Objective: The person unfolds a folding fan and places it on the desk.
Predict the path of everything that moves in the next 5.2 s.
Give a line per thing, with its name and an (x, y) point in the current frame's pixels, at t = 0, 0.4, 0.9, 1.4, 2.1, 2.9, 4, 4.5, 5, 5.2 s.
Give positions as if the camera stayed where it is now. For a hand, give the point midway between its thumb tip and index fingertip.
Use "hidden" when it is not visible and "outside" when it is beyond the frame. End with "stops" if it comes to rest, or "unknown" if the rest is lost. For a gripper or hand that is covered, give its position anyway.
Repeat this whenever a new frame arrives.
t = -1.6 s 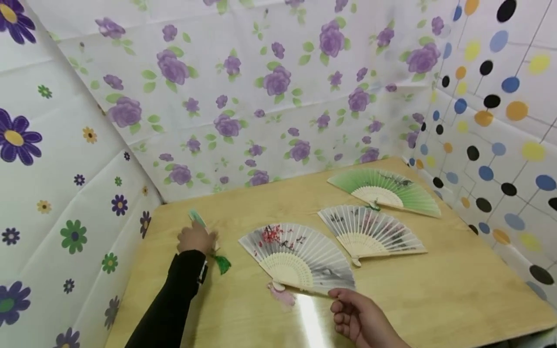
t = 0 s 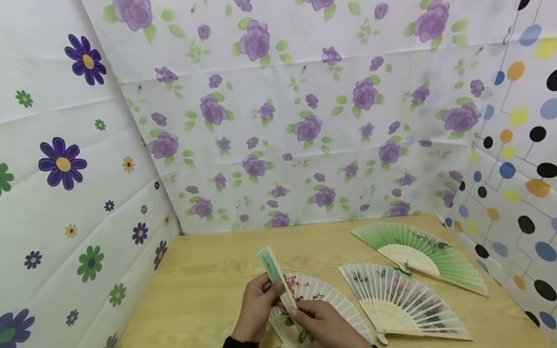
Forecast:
pale green folding fan with green tassel: (278, 279) (281, 281) (287, 272) (290, 273) (295, 267) (300, 266) (304, 265) (305, 256) (307, 250) (308, 249)
left hand: (280, 278) (284, 279) (283, 277) (283, 278) (280, 276) (278, 276) (277, 280) (271, 275) stops
right hand: (289, 314) (290, 305) (300, 293) (304, 301) (310, 297) (308, 288) (322, 291) (321, 287) (322, 281) (323, 281)

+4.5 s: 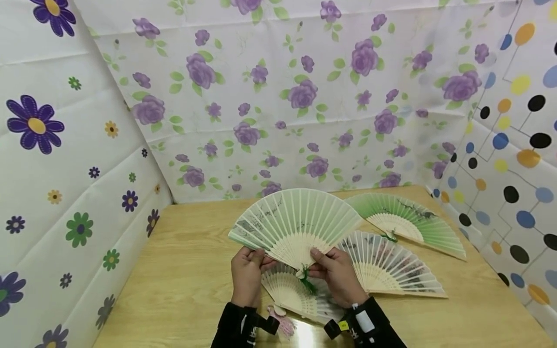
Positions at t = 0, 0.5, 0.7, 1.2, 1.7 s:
pale green folding fan with green tassel: (297, 227) (299, 221) (299, 221) (306, 216) (287, 209)
left hand: (263, 245) (260, 246) (261, 246) (264, 248) (245, 241)
right hand: (311, 255) (312, 250) (313, 250) (323, 247) (308, 239)

